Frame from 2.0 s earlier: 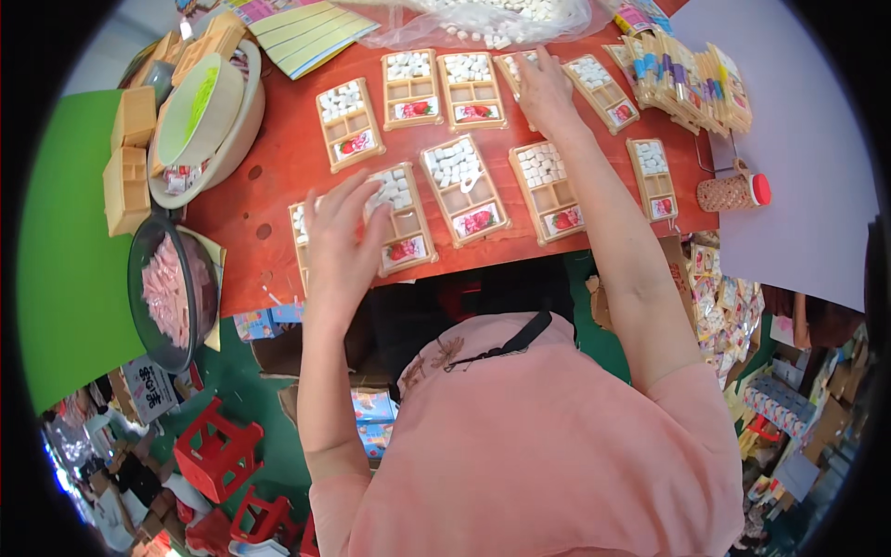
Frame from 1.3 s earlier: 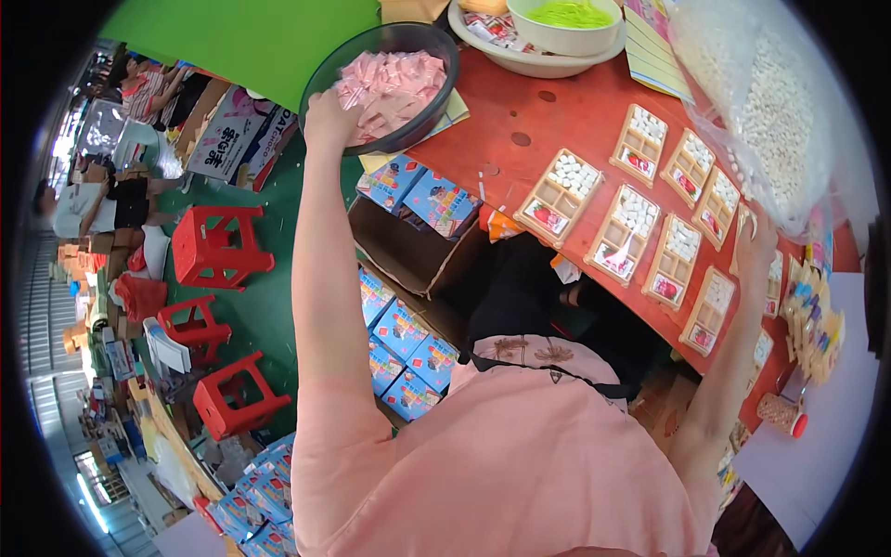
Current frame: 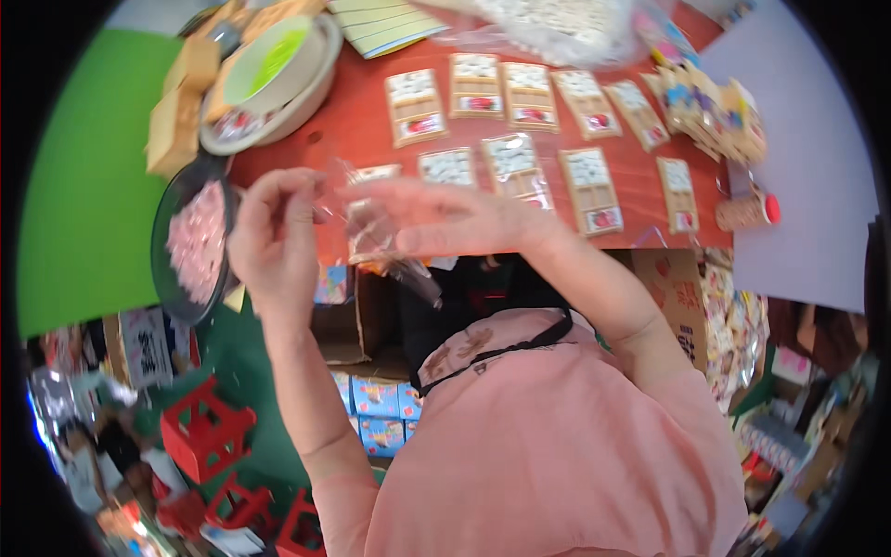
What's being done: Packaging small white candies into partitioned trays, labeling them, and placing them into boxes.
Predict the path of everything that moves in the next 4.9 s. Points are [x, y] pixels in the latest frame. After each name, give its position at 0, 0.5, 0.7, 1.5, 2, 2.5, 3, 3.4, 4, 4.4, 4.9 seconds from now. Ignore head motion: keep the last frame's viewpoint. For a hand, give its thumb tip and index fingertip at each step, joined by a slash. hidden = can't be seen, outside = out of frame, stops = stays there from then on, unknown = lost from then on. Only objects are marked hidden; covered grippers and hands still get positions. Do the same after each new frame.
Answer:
clear plastic lid: [383, 237] [547, 147] [536, 114] [524, 93] [533, 97] stops
left hand: [298, 189]/[298, 181] [471, 135]/[467, 116] [448, 156]/[444, 134] [428, 249]/[425, 238] [245, 254]/[238, 248] [234, 231]/[212, 236] [223, 220]/[200, 218] [212, 236]/[209, 229] [203, 194]/[195, 198] [376, 105]/[369, 97] [362, 118]/[349, 112]
right hand: [399, 248]/[349, 194] [541, 142]/[524, 108] [535, 99]/[562, 67] [509, 87]/[534, 79] [534, 91]/[533, 75] [530, 91]/[524, 78] [529, 109]/[521, 96] [525, 121]/[516, 110] [507, 161]/[498, 148] [442, 243]/[448, 239] [470, 294]/[459, 280]

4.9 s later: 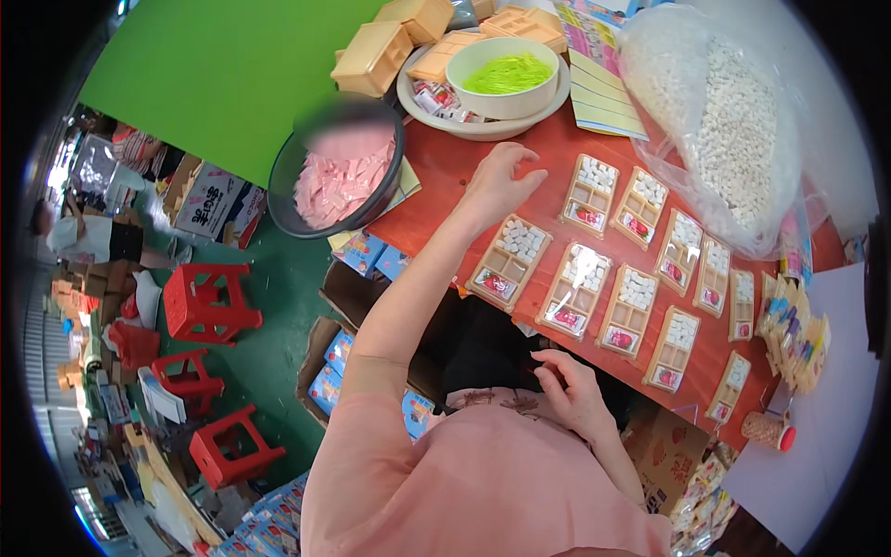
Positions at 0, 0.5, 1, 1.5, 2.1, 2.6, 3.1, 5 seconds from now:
yellow label sheet: [601, 84] [601, 84] [616, 52] [596, 91] stops
stack of beige partitioned trays: [370, 58] [370, 58] [370, 58] [370, 58] [383, 52] [401, 24] [433, 44] [433, 44]
stack of clear plastic lids: hidden hidden hidden hidden hidden hidden [380, 74] [488, 365]
left hand: [540, 175]/[530, 159] [573, 147]/[566, 147] [648, 129]/[632, 96] [598, 138]/[597, 107] [380, 71]/[336, 57] [391, 42]/[360, 35] [395, 96]/[372, 72] [447, 393]/[493, 317]
right hand: [539, 373]/[537, 357] [566, 282]/[566, 272] [589, 298]/[591, 289] [584, 299]/[584, 288] [552, 303]/[551, 293] [551, 317]/[549, 308] [560, 329]/[559, 319] [525, 394]/[502, 354]

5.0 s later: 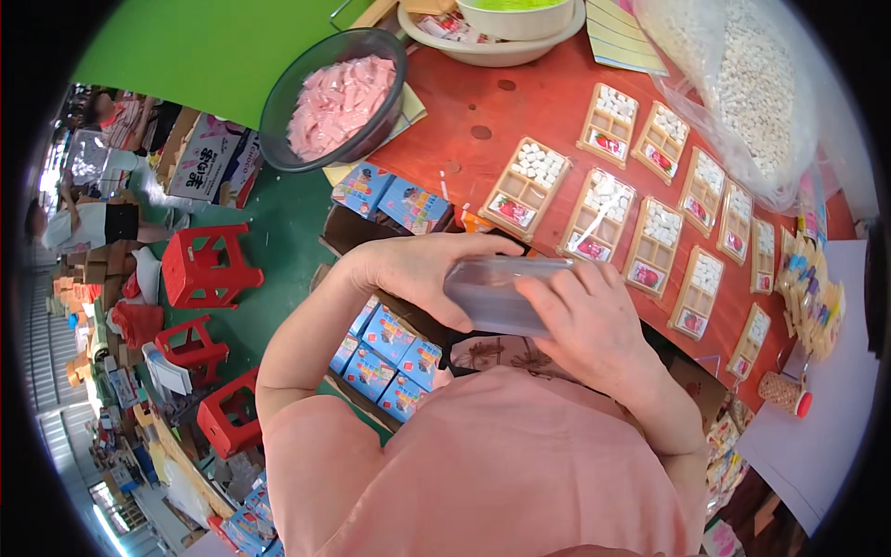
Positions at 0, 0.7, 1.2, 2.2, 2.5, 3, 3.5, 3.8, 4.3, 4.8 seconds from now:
stack of clear plastic lids: [508, 295] [489, 225] [501, 245] [549, 272] [559, 270] [600, 256] [611, 233] [614, 198] [637, 127] [643, 146]
clear plastic lid: hidden hidden hidden hidden hidden hidden [686, 184] [664, 193] [664, 139] [661, 134]
left hand: [462, 329]/[512, 243] [484, 232]/[491, 197] [497, 261]/[505, 215] [546, 312]/[555, 252] [560, 307]/[562, 250] [602, 273]/[591, 227] [594, 206]/[624, 191] [600, 166]/[615, 162] [632, 87]/[640, 94] [638, 110]/[646, 118]
right hand: [548, 331]/[526, 280] [519, 274]/[522, 243] [524, 274]/[513, 276] [566, 316]/[554, 318] [570, 314]/[566, 314] [627, 286]/[630, 279] [709, 217]/[705, 204] [686, 189]/[676, 182] [685, 150]/[684, 145] [672, 146]/[678, 143]

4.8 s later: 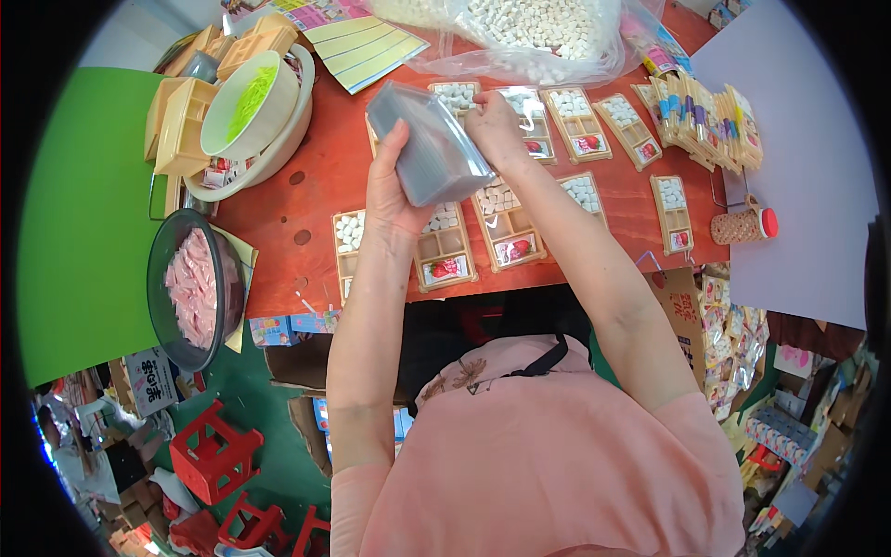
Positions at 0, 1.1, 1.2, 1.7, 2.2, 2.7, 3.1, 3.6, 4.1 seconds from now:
stack of clear plastic lids: [430, 143] [328, 274] [329, 276] [339, 269] [341, 263] [328, 295] [328, 304] [309, 257] [346, 182]
clear plastic lid: [455, 106] [441, 123] [441, 122] [442, 121] [453, 116] [441, 122] stops
clear plastic lid: hidden hidden hidden hidden hidden [367, 228] [369, 239] [378, 136] [394, 132]
left hand: [397, 121]/[420, 112] [285, 270]/[314, 221] [288, 272]/[316, 223] [302, 271]/[325, 225] [302, 260]/[332, 218] [322, 264]/[348, 225] [331, 276]/[350, 234] [296, 236]/[315, 207] [319, 161]/[351, 142]
right hand: [473, 108]/[479, 98] [437, 159]/[426, 101] [438, 160]/[421, 107] [419, 120]/[422, 91] [416, 114]/[425, 80] [366, 281]/[369, 275] [370, 283]/[377, 286] [408, 138]/[401, 148] [414, 133]/[406, 143]

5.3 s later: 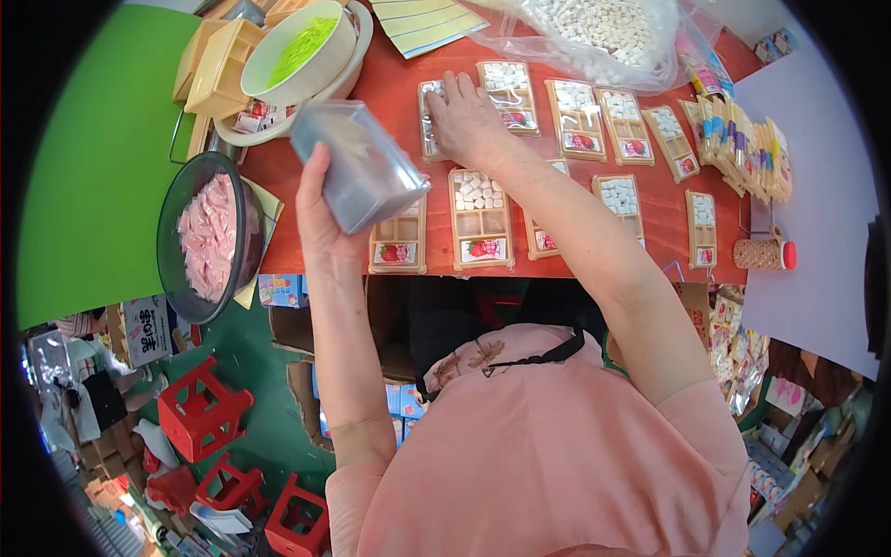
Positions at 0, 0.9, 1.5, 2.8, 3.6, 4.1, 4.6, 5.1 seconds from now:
yellow label sheet: [423, 21] [423, 21] [423, 21] [438, 14] [364, 31] [463, 212] [458, 228] [419, 224]
stack of clear plastic lids: [359, 164] [183, 246] [208, 213] [208, 233] stops
clear plastic lid: [443, 118] [426, 108] [437, 117] [460, 107] stops
pink label strip: hidden hidden hidden hidden outside [427, 147] [438, 162] [402, 174]
left hand: [321, 145]/[353, 127] [154, 249]/[165, 229] [236, 189]/[190, 189] [371, 33]/[374, 35] [341, 18]/[339, 14] [389, 222]/[384, 177] [426, 221]/[436, 208] [399, 244]/[399, 233]
right hand: [431, 120]/[437, 91] [407, 147]/[428, 77] [416, 131]/[428, 77] [449, 10]/outside [479, 155]/[464, 116] [417, 205]/[397, 187] [442, 239]/[419, 219] [424, 252]/[397, 235]

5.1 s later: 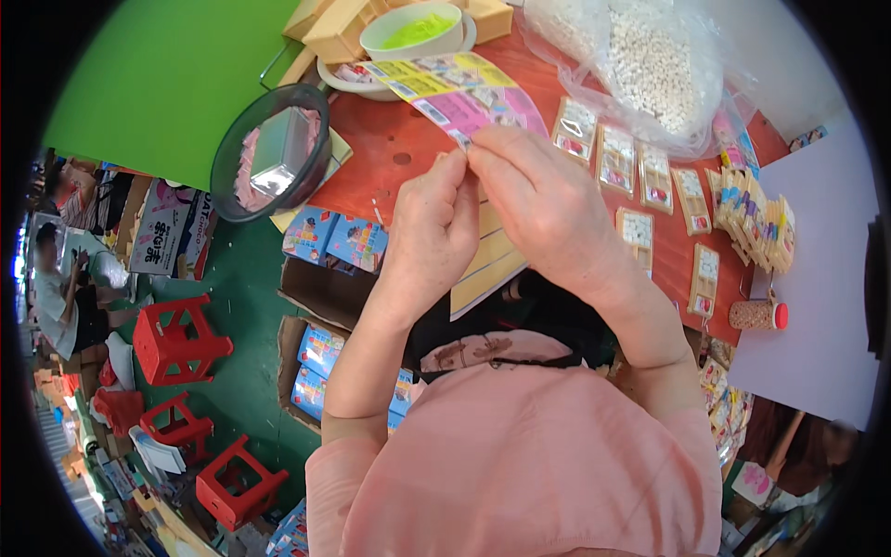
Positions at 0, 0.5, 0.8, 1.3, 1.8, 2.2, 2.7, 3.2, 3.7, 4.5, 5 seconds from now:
yellow label sheet: [487, 174] [475, 167] [476, 173] [486, 175] [499, 171] [513, 173] [533, 165] [501, 85] [500, 86] [502, 134] [502, 134]
pink label strip: [494, 125] [474, 115] [480, 113] [487, 112] [502, 110] [525, 106] [543, 106] [646, 80] [610, 135] [455, 214] [452, 200]
left hand: [471, 178]/[474, 170] [455, 160]/[462, 158] [458, 155]/[466, 151] [469, 159]/[473, 146] [484, 159]/[483, 153] [506, 143]/[507, 140] [517, 138]/[526, 130] [436, 39]/[447, 49] [455, 50]/[437, 38] [411, 191]/[405, 168] [412, 176]/[406, 150]
right hand: [491, 183]/[481, 158] [480, 153]/[478, 138] [477, 157]/[464, 139] [492, 138]/[493, 128] [509, 157]/[498, 140] [519, 133]/[520, 123] [533, 129]/[543, 118] [703, 111]/[699, 108] [674, 153]/[672, 147] [524, 224]/[508, 220] [509, 218]/[499, 209]

